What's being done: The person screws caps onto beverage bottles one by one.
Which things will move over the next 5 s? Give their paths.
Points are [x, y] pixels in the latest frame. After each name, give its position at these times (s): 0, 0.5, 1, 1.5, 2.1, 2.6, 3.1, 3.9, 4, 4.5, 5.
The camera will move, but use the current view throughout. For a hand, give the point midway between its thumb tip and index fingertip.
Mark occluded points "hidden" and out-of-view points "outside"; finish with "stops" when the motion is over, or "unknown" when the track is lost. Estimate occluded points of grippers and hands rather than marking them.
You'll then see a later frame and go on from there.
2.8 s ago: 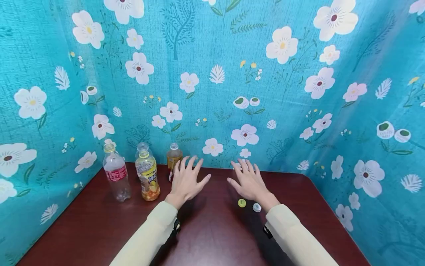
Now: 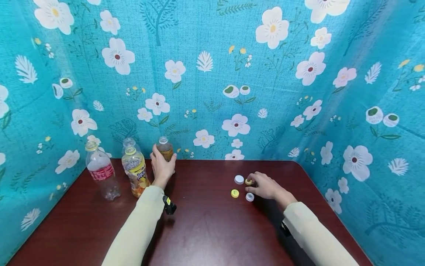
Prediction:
small amber tea bottle: [166, 154] [166, 155] [172, 155] [176, 156] [180, 160] [180, 164] [183, 168] [187, 173] [187, 174] [189, 178] [191, 180]
small white bottle cap: [250, 197] [250, 197] [250, 194] [251, 194] [252, 193] [251, 186] [244, 177] [233, 172] [232, 171] [225, 171] [216, 169]
left hand: [168, 148] [168, 148] [176, 148] [181, 151] [186, 156] [186, 159] [188, 163] [193, 170] [194, 170] [196, 174] [198, 176]
right hand: [250, 186] [248, 194] [250, 195] [251, 194] [252, 194] [251, 188] [244, 180] [234, 175] [232, 175] [225, 174] [217, 171]

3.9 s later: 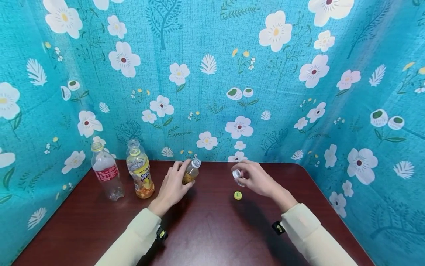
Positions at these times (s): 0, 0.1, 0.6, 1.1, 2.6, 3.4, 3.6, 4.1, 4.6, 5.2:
small amber tea bottle: [190, 174] [191, 175] [192, 179] [194, 181] [194, 186] stops
small white bottle cap: [236, 174] [235, 173] [227, 172] [219, 170] [205, 173] stops
left hand: [196, 171] [197, 172] [199, 175] [201, 177] [202, 181] stops
right hand: [237, 177] [235, 176] [228, 175] [220, 173] [208, 173] [208, 175] [207, 174] [208, 176] [211, 176] [208, 175]

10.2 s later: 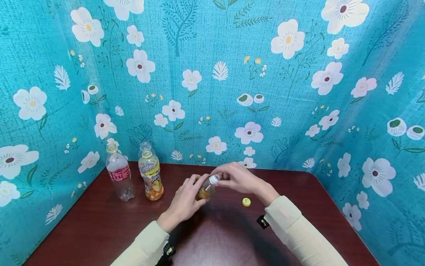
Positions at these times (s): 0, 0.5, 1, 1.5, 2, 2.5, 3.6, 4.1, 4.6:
small amber tea bottle: [205, 191] [204, 191] [204, 191] [203, 190] [203, 190] [201, 188] [197, 170] [198, 161] [199, 159]
small white bottle cap: [214, 179] [213, 178] [215, 179] [212, 178] [212, 177] [210, 176] [197, 154] [197, 147] [197, 144]
left hand: [213, 188] [213, 187] [213, 187] [212, 186] [212, 186] [209, 185] [202, 164] [202, 156] [203, 152]
right hand: [215, 182] [215, 180] [216, 183] [214, 179] [213, 179] [215, 178] [248, 181] [252, 187] [247, 196]

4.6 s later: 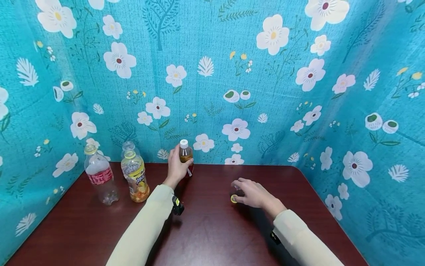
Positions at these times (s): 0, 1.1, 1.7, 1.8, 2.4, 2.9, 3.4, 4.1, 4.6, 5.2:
yellow-label plastic bottle: [135, 177] [135, 177] [135, 177] [135, 177] [135, 177] [135, 177] [135, 176] [139, 176] [149, 175] [165, 174]
bright yellow bottle cap: [234, 199] [235, 198] [234, 199] [233, 199] [234, 198] [233, 197] [233, 196] [233, 195] [232, 193] [229, 190]
left hand: [190, 151] [188, 149] [174, 160] [169, 160] [138, 159] [137, 161] [138, 163] [142, 164] [154, 164] [172, 166]

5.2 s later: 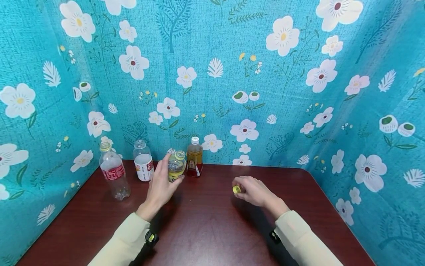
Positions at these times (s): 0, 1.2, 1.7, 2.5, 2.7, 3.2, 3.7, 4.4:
yellow-label plastic bottle: [174, 171] [194, 175] [199, 177] [201, 180] stops
bright yellow bottle cap: [236, 190] [222, 167] [219, 163] [216, 164] [215, 164] stops
left hand: [181, 165] [200, 171] [206, 173] [210, 176] stops
right hand: [238, 193] [221, 170] [220, 166] [216, 166] stops

